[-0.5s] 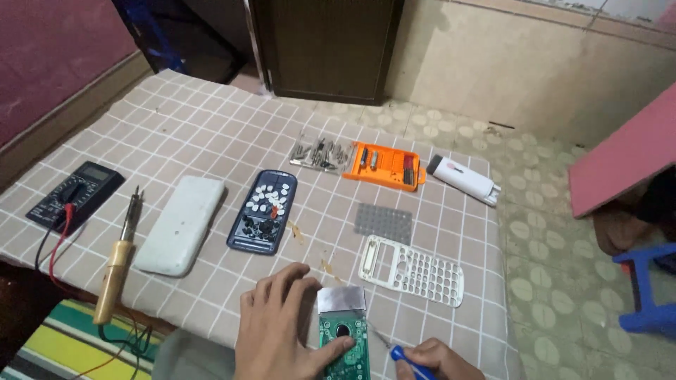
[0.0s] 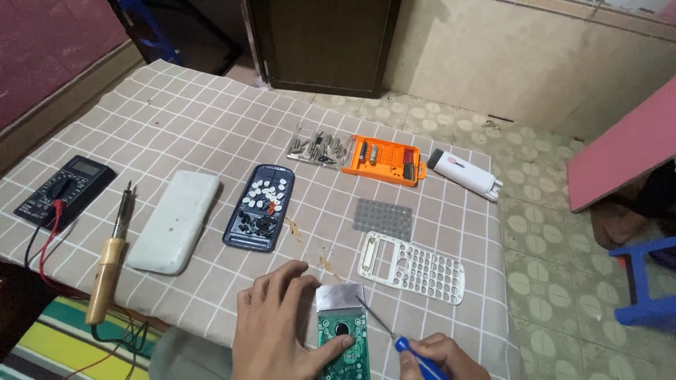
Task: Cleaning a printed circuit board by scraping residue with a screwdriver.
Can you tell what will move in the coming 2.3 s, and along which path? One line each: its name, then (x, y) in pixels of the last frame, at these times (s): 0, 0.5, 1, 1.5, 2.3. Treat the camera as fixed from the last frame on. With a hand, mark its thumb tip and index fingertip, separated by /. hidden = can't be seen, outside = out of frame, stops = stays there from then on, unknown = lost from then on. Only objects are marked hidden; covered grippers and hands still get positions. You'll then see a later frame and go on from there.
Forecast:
blue-handled screwdriver: (402, 345) (390, 360) (383, 348) (389, 352) (401, 346)
right hand: (405, 362)/(396, 357) (394, 364)/(392, 376) (381, 358)/(383, 356) (387, 359)/(393, 348) (397, 351)/(405, 353)

